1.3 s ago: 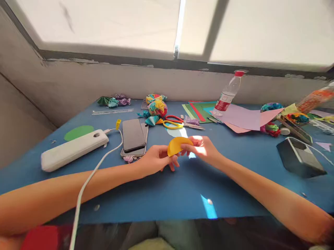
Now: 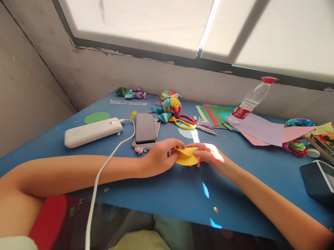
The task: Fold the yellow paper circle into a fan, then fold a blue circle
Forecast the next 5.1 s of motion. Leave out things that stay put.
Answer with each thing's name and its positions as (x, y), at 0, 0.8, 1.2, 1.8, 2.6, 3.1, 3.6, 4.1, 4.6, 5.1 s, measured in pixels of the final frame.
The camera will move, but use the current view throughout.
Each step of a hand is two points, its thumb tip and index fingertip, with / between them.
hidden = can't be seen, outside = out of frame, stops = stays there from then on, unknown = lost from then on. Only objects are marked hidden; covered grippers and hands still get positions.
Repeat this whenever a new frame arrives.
yellow paper circle: (187, 156) (185, 155) (188, 154) (187, 155) (187, 157) (189, 146) (191, 148) (190, 145) (187, 147) (191, 152)
left hand: (179, 151)/(185, 150) (179, 138)/(188, 142) (187, 154)/(188, 153) (186, 152)/(187, 154) (185, 152)/(186, 157) (185, 143)/(191, 148) (190, 151)/(190, 152) (190, 146)/(184, 155) (181, 138)/(185, 141) (192, 151)/(187, 149)
right hand: (193, 152)/(184, 149) (202, 152)/(188, 150) (198, 149)/(189, 147) (191, 152)/(188, 156) (193, 150)/(192, 157) (193, 155)/(187, 156) (197, 153)/(202, 165) (200, 149)/(192, 150) (201, 150)/(191, 146) (206, 144)/(200, 136)

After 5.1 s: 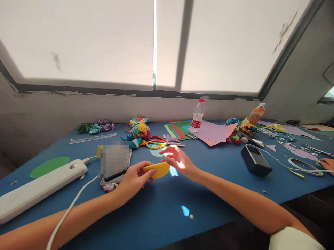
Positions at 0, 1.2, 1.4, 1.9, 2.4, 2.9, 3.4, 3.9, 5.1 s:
yellow paper circle: (158, 170) (159, 176) (158, 176) (160, 176) (155, 166) (153, 168) (157, 167) (158, 170) (159, 181)
left hand: (159, 169)/(157, 168) (157, 170)/(160, 173) (157, 171)/(160, 173) (155, 172)/(160, 174) (155, 168)/(159, 166) (152, 164)/(153, 171) (152, 167)/(155, 169) (148, 171)/(160, 166) (158, 174)/(156, 181)
right hand: (166, 159)/(163, 153) (162, 169)/(159, 170) (161, 170)/(159, 171) (165, 168)/(164, 170) (161, 164)/(160, 172) (155, 181)/(158, 157) (165, 161)/(157, 177) (165, 164)/(157, 164) (167, 169)/(154, 171)

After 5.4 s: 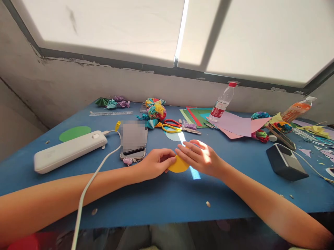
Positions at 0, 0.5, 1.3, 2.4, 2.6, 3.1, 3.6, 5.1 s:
yellow paper circle: (178, 165) (177, 166) (176, 161) (177, 159) (178, 158) (178, 158) (178, 159) (178, 153)
left hand: (179, 158)/(178, 163) (178, 158)/(178, 163) (174, 169)/(182, 162) (169, 160)/(174, 158) (170, 158)/(175, 158) (173, 157)/(175, 161) (172, 156)/(174, 160) (171, 153)/(173, 153)
right hand: (187, 155)/(174, 155) (185, 159)/(177, 156) (184, 158)/(176, 157) (180, 153)/(176, 158) (180, 151)/(177, 156) (180, 153)/(177, 155) (180, 154)/(177, 155) (174, 155)/(174, 141)

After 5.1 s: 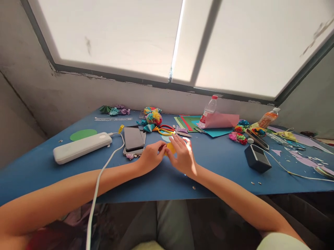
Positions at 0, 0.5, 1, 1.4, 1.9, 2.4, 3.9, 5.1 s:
yellow paper circle: (171, 148) (170, 142) (170, 142) (173, 143) (172, 146) (171, 146) (161, 137) (168, 140)
left hand: (165, 148)/(167, 149) (166, 146)/(167, 147) (167, 151)/(170, 152) (167, 151)/(171, 152) (171, 146)/(171, 147) (167, 148)/(169, 147) (160, 140)/(160, 141) (167, 148)/(158, 153)
right hand: (167, 149)/(167, 139) (169, 147)/(171, 141) (169, 149)/(171, 151) (169, 150)/(171, 153) (171, 147)/(172, 138) (167, 147)/(170, 135) (158, 145)/(158, 148) (163, 140)/(163, 141)

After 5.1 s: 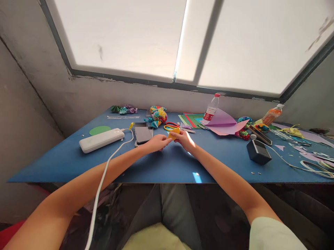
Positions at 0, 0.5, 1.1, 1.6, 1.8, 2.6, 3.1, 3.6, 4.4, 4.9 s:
yellow paper circle: (174, 134) (174, 136) (173, 137) (173, 138) (174, 135) (170, 133) (169, 133) (168, 134) stops
left hand: (174, 141)/(166, 145) (173, 141)/(170, 146) (174, 141)/(171, 147) (170, 140)/(171, 142) (171, 139)/(170, 139) (170, 137)/(169, 142) (170, 135)/(172, 141) (169, 130)/(170, 138) (169, 134)/(168, 139) (170, 133)/(166, 138)
right hand: (170, 133)/(170, 135) (170, 133)/(169, 136) (174, 132)/(169, 134) (175, 130)/(174, 140) (177, 128)/(177, 138) (174, 132)/(170, 131) (173, 136)/(168, 133) (173, 135)/(169, 133) (172, 135)/(167, 132) (171, 137)/(165, 133)

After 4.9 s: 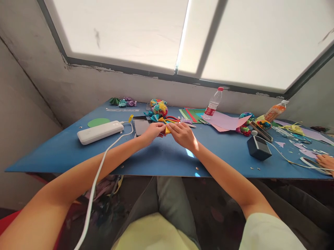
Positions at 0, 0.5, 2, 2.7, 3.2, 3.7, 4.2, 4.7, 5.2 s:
right hand: (172, 130)/(166, 127) (174, 130)/(167, 123) (173, 130)/(170, 122) (178, 123)/(174, 123) (171, 129)/(169, 129) stops

